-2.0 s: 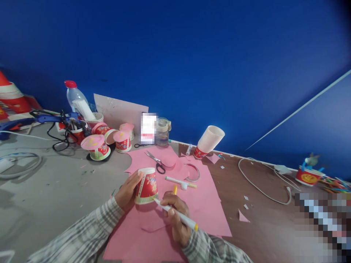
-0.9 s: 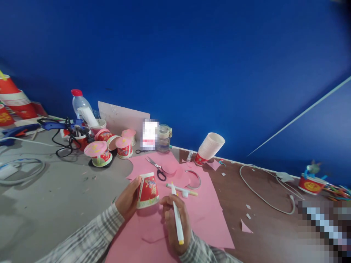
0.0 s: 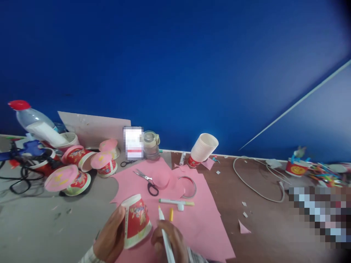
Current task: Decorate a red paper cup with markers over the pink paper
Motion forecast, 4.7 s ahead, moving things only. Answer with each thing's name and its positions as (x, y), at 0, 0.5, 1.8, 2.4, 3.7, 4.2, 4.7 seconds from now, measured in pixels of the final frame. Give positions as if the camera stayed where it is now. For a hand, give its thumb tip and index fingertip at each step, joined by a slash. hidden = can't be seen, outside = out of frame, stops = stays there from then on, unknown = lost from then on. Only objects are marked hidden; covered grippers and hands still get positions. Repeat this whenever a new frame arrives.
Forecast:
red paper cup: (136, 221) (136, 220) outside outside outside outside outside
white marker with yellow end: hidden hidden (160, 213) (161, 218) (162, 221) (165, 225) (166, 227)
yellow marker cap: (172, 215) (172, 215) hidden (170, 216) (182, 202) (181, 206) (178, 210)
left hand: (125, 208)/(139, 196) (125, 205)/(138, 196) (137, 256)/(155, 234) (133, 237)/(149, 225) (133, 239)/(148, 230) (135, 245)/(150, 235) (136, 247)/(153, 238)

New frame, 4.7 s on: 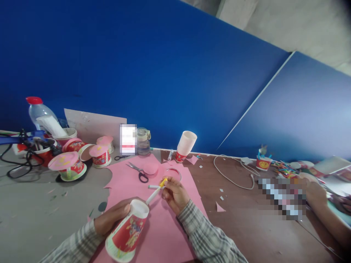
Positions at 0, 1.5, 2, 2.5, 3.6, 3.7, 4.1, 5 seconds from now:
red paper cup: (128, 231) (126, 203) (131, 217) (140, 223) (139, 206) (142, 208) (129, 186) (127, 181)
white marker with yellow end: (153, 195) (141, 191) (143, 190) (134, 194) hidden hidden (136, 194) (136, 194)
yellow marker cap: (163, 183) hidden hidden hidden (151, 184) stops
pink paper circle: (151, 167) (151, 167) (151, 167) (151, 183) (165, 182) (166, 182) (168, 180) (137, 214)
left hand: (128, 207)/(142, 204) (124, 190)/(133, 179) (128, 201)/(139, 192) (137, 220)/(149, 198) (139, 211)/(139, 186) (143, 218)/(145, 192) (131, 192)/(127, 174) (139, 213)/(146, 195)
right hand: (164, 182)/(165, 180) (174, 184)/(170, 184) (166, 184)/(163, 181) (155, 181)/(147, 177) unknown

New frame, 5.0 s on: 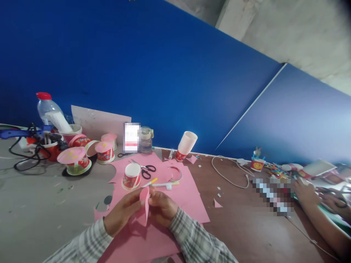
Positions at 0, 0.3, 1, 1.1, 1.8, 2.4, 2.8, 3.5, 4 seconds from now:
pink paper circle: (145, 203) (142, 210) (147, 214) (147, 213) (146, 213) (144, 216) (151, 222) (148, 208) (148, 215)
white marker with green end: (163, 185) (163, 185) (157, 185) (158, 182) (171, 179) (164, 186) (201, 168) (179, 192) (167, 194)
right hand: (148, 201)/(145, 199) (151, 201)/(150, 205) (159, 185)/(158, 186) (161, 183)/(159, 183) (173, 172)/(173, 175) (162, 180)/(166, 184) (202, 162)/(201, 168) (173, 192)/(170, 183) (161, 199)/(160, 188)

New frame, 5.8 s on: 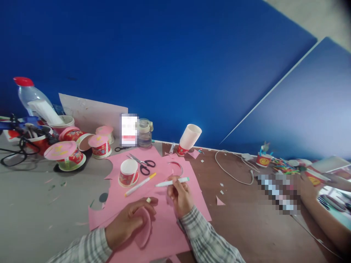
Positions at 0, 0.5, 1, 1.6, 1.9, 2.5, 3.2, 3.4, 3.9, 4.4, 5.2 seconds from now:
pink paper circle: (143, 227) (143, 226) (142, 223) (142, 223) (142, 228) (141, 220) (144, 210) (143, 209) (144, 209) (137, 213) (139, 213)
white marker with green end: (173, 182) (172, 187) (165, 193) (164, 197) (168, 201) (154, 168) (147, 165) stops
small white cap: (168, 184) (168, 184) (168, 184) (168, 184) (168, 184) (168, 184) (169, 182) (161, 192) (165, 186) (159, 186) (161, 184)
left hand: (147, 222)/(154, 220) (142, 224)/(153, 223) (144, 217)/(151, 217) (145, 215)/(149, 218) (145, 220)/(148, 220) (143, 215)/(148, 198) (142, 203)/(146, 191) (144, 216)/(148, 199) (144, 212)/(149, 196) (139, 204)/(144, 198) (141, 203)/(147, 196)
right hand: (174, 178)/(168, 181) (175, 179)/(167, 186) (169, 184)/(163, 192) (157, 195)/(150, 200) (151, 202)/(144, 199) (161, 165)/(154, 158) (167, 182)/(168, 177) (161, 193)/(163, 188) (163, 190)/(164, 185) (158, 187)/(159, 185) (162, 185)/(164, 180)

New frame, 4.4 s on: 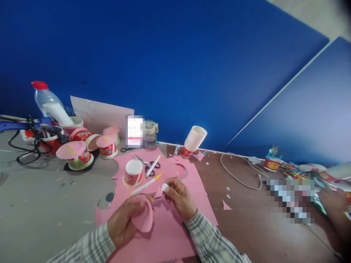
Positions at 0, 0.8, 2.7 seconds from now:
small white cap: (165, 187) (167, 185) (157, 193)
right hand: (164, 188)/(165, 186) (168, 186)/(169, 181) (157, 196)/(157, 196)

